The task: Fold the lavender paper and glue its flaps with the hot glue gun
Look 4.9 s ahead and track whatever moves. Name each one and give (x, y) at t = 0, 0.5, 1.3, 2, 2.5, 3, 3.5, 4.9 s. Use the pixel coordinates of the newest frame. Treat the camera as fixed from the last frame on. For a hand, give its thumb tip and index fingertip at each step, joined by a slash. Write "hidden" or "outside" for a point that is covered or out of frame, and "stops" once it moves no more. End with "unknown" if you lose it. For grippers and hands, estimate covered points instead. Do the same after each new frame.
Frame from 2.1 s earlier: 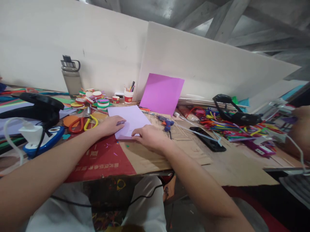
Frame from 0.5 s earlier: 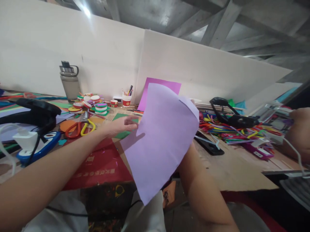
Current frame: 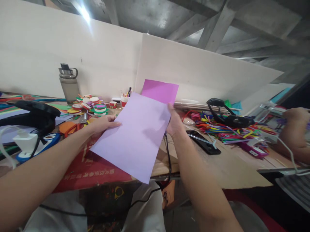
lavender paper sheet: (136, 134) (127, 146) (123, 152) (124, 150) (125, 152) (122, 154) (122, 157) (122, 162)
left hand: (123, 125)/(124, 124) (121, 117)/(120, 119) (118, 121)/(117, 121) (119, 122)/(115, 124) (118, 122)/(117, 123) (118, 126)/(117, 124) (118, 124)/(118, 122) (112, 130)/(117, 130)
right hand: (163, 105)/(158, 107) (143, 124)/(144, 120) (143, 127)/(143, 122) (142, 127)/(142, 124) (143, 124)/(142, 124) (143, 130)/(142, 128) (145, 127)/(141, 124) (142, 131)/(142, 136)

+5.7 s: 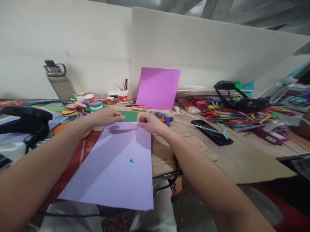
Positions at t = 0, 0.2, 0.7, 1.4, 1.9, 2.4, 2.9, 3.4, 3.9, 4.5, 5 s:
lavender paper sheet: (119, 162) (117, 167) (123, 167) (123, 165) (126, 166) (124, 168) (123, 168) (124, 168) (124, 169) (125, 170) (131, 168)
left hand: (124, 120)/(122, 123) (129, 122)/(127, 125) (123, 123)/(120, 126) (121, 121)/(119, 130) (123, 125)/(121, 129) (123, 125)/(121, 132) (124, 127)/(123, 133) (126, 126)/(123, 132) (126, 128)/(122, 133) (125, 130)/(124, 133) (121, 131)/(121, 131)
right hand: (139, 125)/(139, 125) (138, 121)/(138, 120) (137, 118)/(138, 124) (141, 113)/(140, 123) (139, 116)/(139, 124) unknown

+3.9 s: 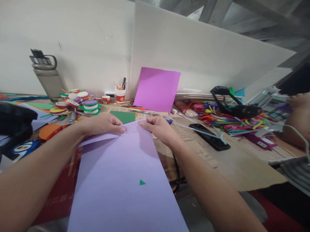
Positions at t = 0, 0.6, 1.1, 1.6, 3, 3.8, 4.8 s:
lavender paper sheet: (123, 179) (123, 180) (130, 177) (133, 168) (134, 152) stops
left hand: (125, 131)/(120, 137) (124, 134)/(122, 136) (119, 134)/(119, 135) (117, 123)/(115, 127) (115, 105)/(117, 111) (112, 99)/(115, 108) (113, 101)/(113, 111)
right hand: (139, 124)/(140, 130) (137, 126)/(137, 130) (142, 122)/(141, 125) (148, 116)/(149, 119) (156, 109)/(155, 110) (157, 108)/(155, 109) (156, 108)/(155, 112)

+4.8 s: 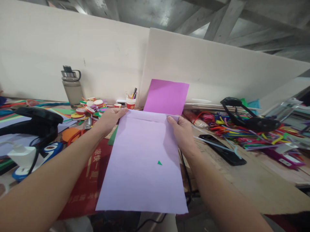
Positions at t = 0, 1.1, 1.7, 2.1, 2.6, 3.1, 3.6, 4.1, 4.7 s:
lavender paper sheet: (144, 159) (142, 158) (142, 159) (144, 158) (141, 160) (142, 162) (140, 168) (141, 171) (139, 171)
left hand: (129, 110)/(128, 118) (128, 109)/(128, 116) (128, 109)/(127, 112) (128, 107)/(125, 112) (127, 110)/(123, 113) (128, 114)/(125, 117) (129, 121)/(126, 123) (127, 125)/(124, 127) (123, 126)/(125, 126)
right hand: (168, 117)/(167, 120) (171, 116)/(168, 119) (170, 117)/(168, 120) (171, 117)/(170, 120) (168, 118)/(168, 122) (166, 119)/(168, 125) (162, 121)/(165, 127) (161, 122)/(164, 128) (159, 123)/(162, 129)

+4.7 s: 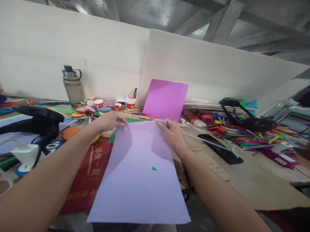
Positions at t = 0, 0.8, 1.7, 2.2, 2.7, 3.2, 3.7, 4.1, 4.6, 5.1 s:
lavender paper sheet: (139, 169) (141, 172) (137, 173) (134, 180) (136, 190) (129, 181) (129, 168) (133, 174) (136, 173) (140, 165)
left hand: (123, 125)/(126, 125) (131, 127)/(129, 130) (132, 128)/(129, 130) (134, 133)/(131, 135) (140, 137)/(138, 139) (132, 136)/(130, 137) (126, 131)/(123, 132) (132, 130)/(128, 131) (131, 128)/(128, 130) (127, 124)/(123, 127)
right hand: (159, 122)/(161, 128) (157, 123)/(159, 128) (157, 125)/(158, 129) (152, 128)/(151, 128) (145, 137)/(145, 143) (153, 136)/(158, 141) (159, 127)/(159, 131) (156, 124)/(158, 132) (159, 122)/(158, 129) (159, 125)/(157, 127)

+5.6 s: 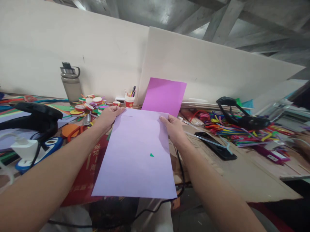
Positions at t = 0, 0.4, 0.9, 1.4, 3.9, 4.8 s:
lavender paper sheet: (139, 151) (138, 152) (134, 151) (134, 151) (131, 121) (138, 112)
left hand: (126, 109)/(121, 114) (129, 115)/(127, 117) (127, 114)/(127, 115) (126, 115)/(126, 116) (110, 102)/(112, 100) (130, 118)/(130, 112)
right hand: (161, 118)/(157, 117) (160, 117)/(157, 118) (157, 120)/(155, 120) (157, 120)/(156, 121) (152, 125)/(150, 126) (154, 125)/(154, 120)

